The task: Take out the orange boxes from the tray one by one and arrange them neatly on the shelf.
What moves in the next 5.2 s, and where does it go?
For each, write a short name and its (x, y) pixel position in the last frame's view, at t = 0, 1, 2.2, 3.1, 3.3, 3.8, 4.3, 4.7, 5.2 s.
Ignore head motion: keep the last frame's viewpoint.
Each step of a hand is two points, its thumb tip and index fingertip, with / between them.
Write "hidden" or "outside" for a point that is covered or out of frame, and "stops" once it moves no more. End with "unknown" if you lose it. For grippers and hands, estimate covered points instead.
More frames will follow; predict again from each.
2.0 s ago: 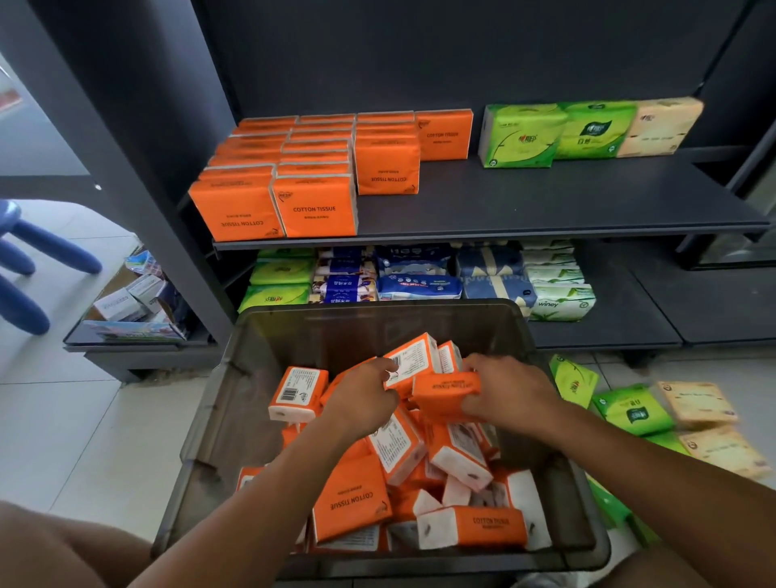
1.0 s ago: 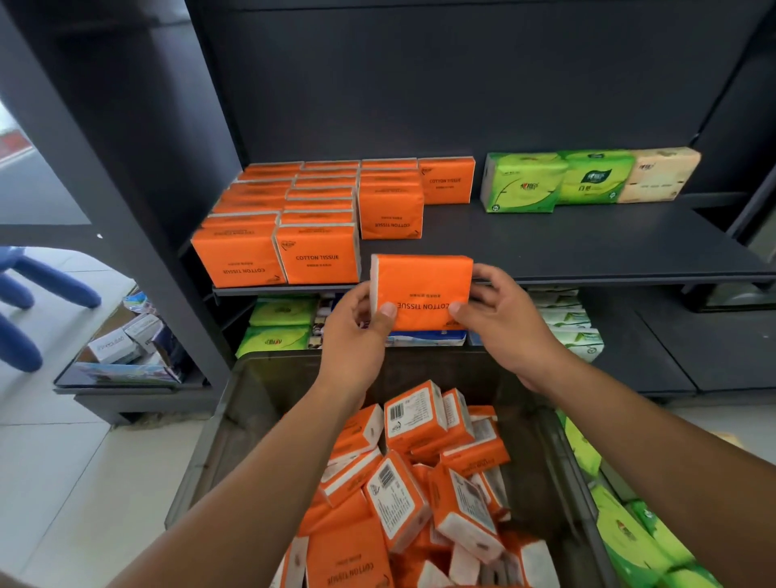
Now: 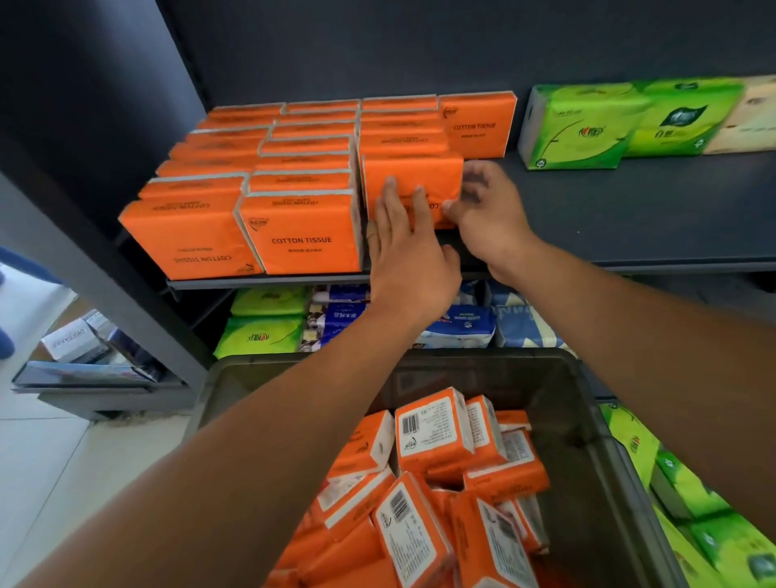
orange cotton tissue pack: (493, 543) (493, 543) (471, 528) (446, 447) (458, 390) (454, 310) (458, 233) (419, 217) (404, 205)
left hand: (446, 243)/(411, 181) (461, 285)/(448, 259) (382, 503)/(382, 480) (406, 496)/(410, 454) (420, 458)/(437, 431) (391, 359)/(400, 329) (426, 346)/(419, 284) (450, 305)/(440, 251) (451, 270)/(427, 213)
right hand: (446, 205)/(453, 174) (498, 249)/(495, 206) outside/(457, 521) (467, 482)/(490, 410) (495, 420)/(513, 368) (513, 337)/(536, 268) (513, 235)/(527, 180) (459, 212)/(465, 186) (442, 202)/(447, 177)

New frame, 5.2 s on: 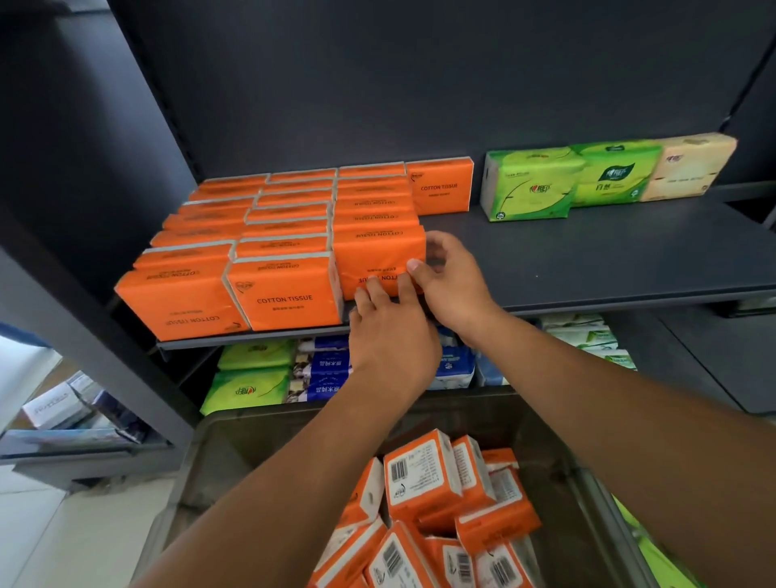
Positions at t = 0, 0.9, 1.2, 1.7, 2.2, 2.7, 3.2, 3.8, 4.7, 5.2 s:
orange cotton tissue pack: (400, 561) (400, 561) (400, 561) (400, 561) (401, 558) (403, 574) (430, 395) (399, 322) (384, 282) (380, 287)
left hand: (424, 318)/(399, 268) (401, 459)/(397, 444) (355, 533)/(357, 505) (315, 573)/(318, 544) (352, 562)/(350, 534) (327, 529)/(345, 507) (376, 473)/(383, 429) (357, 358)/(343, 304) (391, 367)/(383, 305) (394, 378)/(388, 317)
right hand: (412, 258)/(414, 236) (507, 412)/(496, 372) (479, 557)/(450, 502) outside outside/(384, 567) (402, 587)/(395, 533) (461, 379)/(453, 367) (418, 326)/(429, 275) (408, 284)/(414, 257) (436, 298)/(460, 249)

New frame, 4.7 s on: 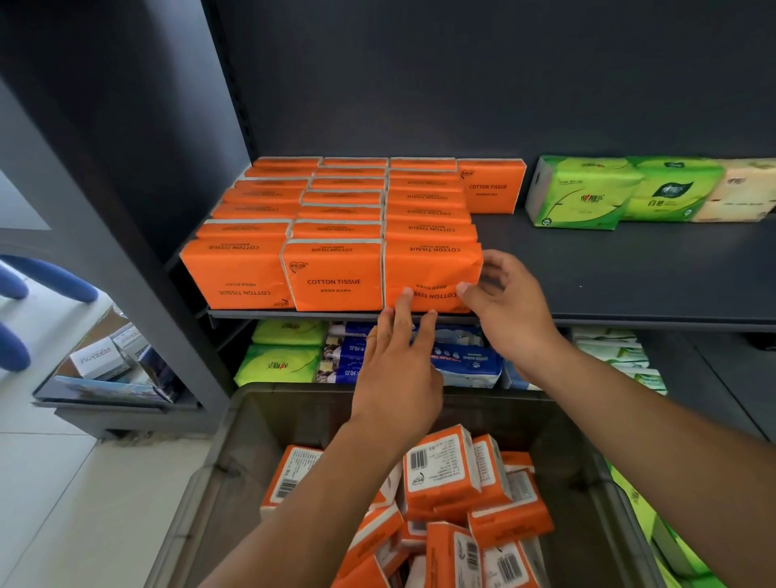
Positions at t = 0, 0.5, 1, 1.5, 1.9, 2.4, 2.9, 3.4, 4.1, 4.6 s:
orange cotton tissue pack: outside outside outside outside outside outside outside (422, 524) (562, 311) (571, 226)
left hand: (432, 359)/(430, 298) (435, 370)/(434, 310) (410, 420)/(415, 391) (357, 533)/(366, 499) outside/(339, 548) outside/(328, 559) (322, 585)/(345, 539) (386, 573)/(397, 497) (517, 343)/(496, 279) (586, 299)/(574, 230)
right hand: (458, 281)/(468, 255) (485, 297)/(512, 251) (516, 403)/(512, 376) outside/(435, 572) outside/(383, 584) outside outside (458, 489)/(444, 453) (593, 321)/(606, 252) (590, 231)/(608, 187)

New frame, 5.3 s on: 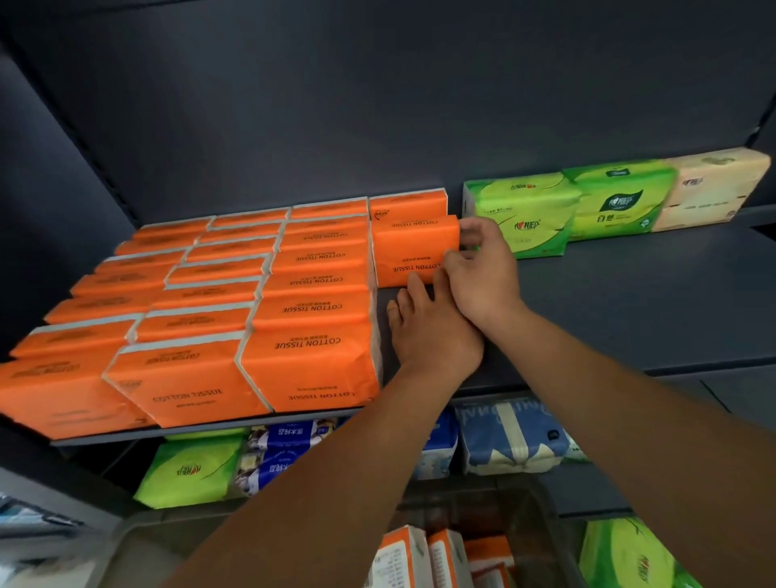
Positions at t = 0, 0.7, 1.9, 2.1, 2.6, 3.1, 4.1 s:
orange cotton tissue pack: (416, 250) (416, 234) stops
left hand: (471, 311)/(439, 262) (463, 291)/(430, 253) outside outside outside outside outside
right hand: (453, 251)/(456, 224) (447, 245)/(443, 216) outside outside outside outside outside/(162, 587)

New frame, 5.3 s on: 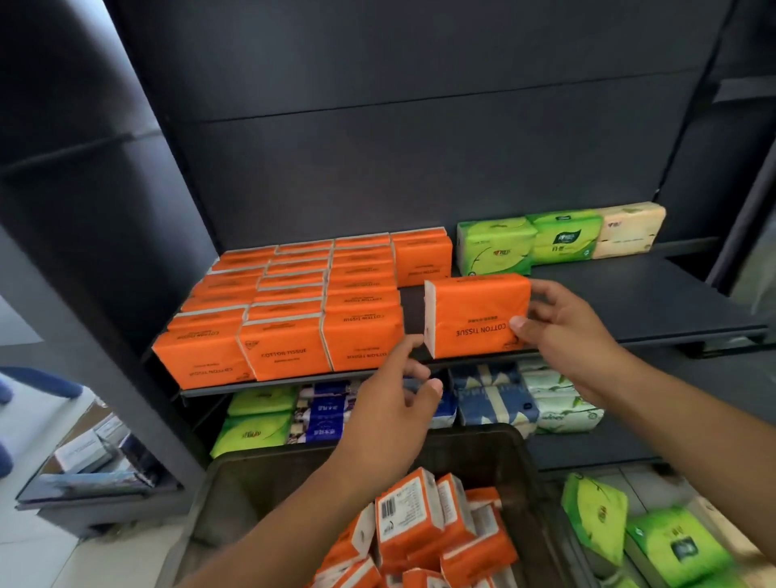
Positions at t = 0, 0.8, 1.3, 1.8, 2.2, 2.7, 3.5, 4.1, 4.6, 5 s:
orange cotton tissue pack: (478, 315) (439, 282) (427, 272) stops
orange cotton tissue pack: (409, 514) (409, 514) (409, 514) (409, 514) (409, 514) (409, 514) (405, 519) (393, 499) (370, 429) (371, 399)
left hand: (440, 374)/(440, 334) (468, 332)/(453, 301) (457, 315)/(443, 288) (467, 332)/(456, 326) (443, 432)/(451, 424) (317, 509)/(327, 492) (342, 497)/(347, 497) (331, 501)/(340, 477) (342, 449)/(353, 429) (346, 422)/(349, 399)
right hand: (511, 320)/(510, 286) (467, 286)/(468, 269) (458, 284)/(444, 265) (476, 281)/(468, 268) (479, 321)/(467, 308) (421, 433)/(409, 423) (437, 538)/(399, 486) (396, 497)/(388, 464) (401, 391)/(398, 353) (407, 393)/(405, 358)

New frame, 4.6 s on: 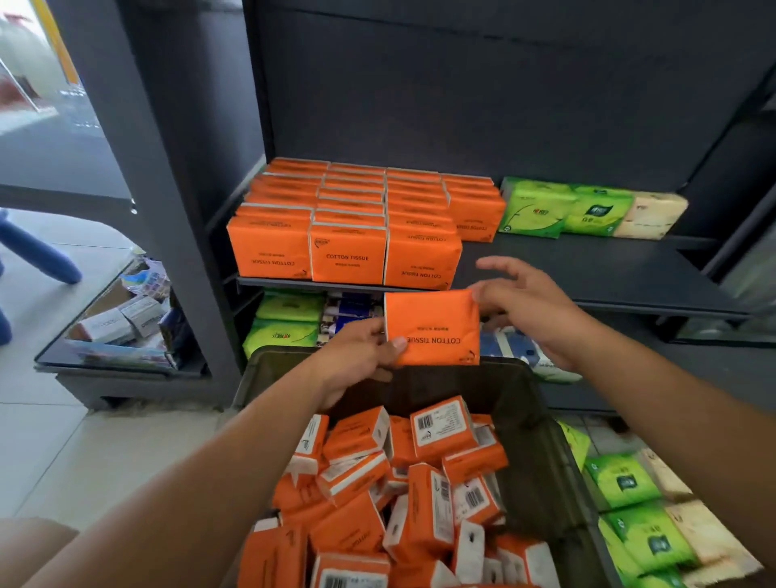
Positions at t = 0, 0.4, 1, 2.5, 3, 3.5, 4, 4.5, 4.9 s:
orange cotton tissue pack: (432, 327) (450, 296) (497, 246) (490, 223) (481, 219) stops
left hand: (405, 340)/(412, 328) (427, 311)/(423, 297) (474, 259)/(465, 234) (511, 267)/(496, 230) (499, 267)/(486, 230) (528, 295)/(521, 261) (437, 357)/(436, 339) (348, 399)/(350, 380) (336, 409)/(336, 404)
right hand: (472, 296)/(469, 267) (489, 293)/(485, 267) (525, 242)/(525, 215) (511, 230)/(512, 212) (509, 231)/(508, 217) (539, 252)/(526, 242) (534, 320)/(519, 305) (451, 394)/(437, 378) (411, 410)/(403, 398)

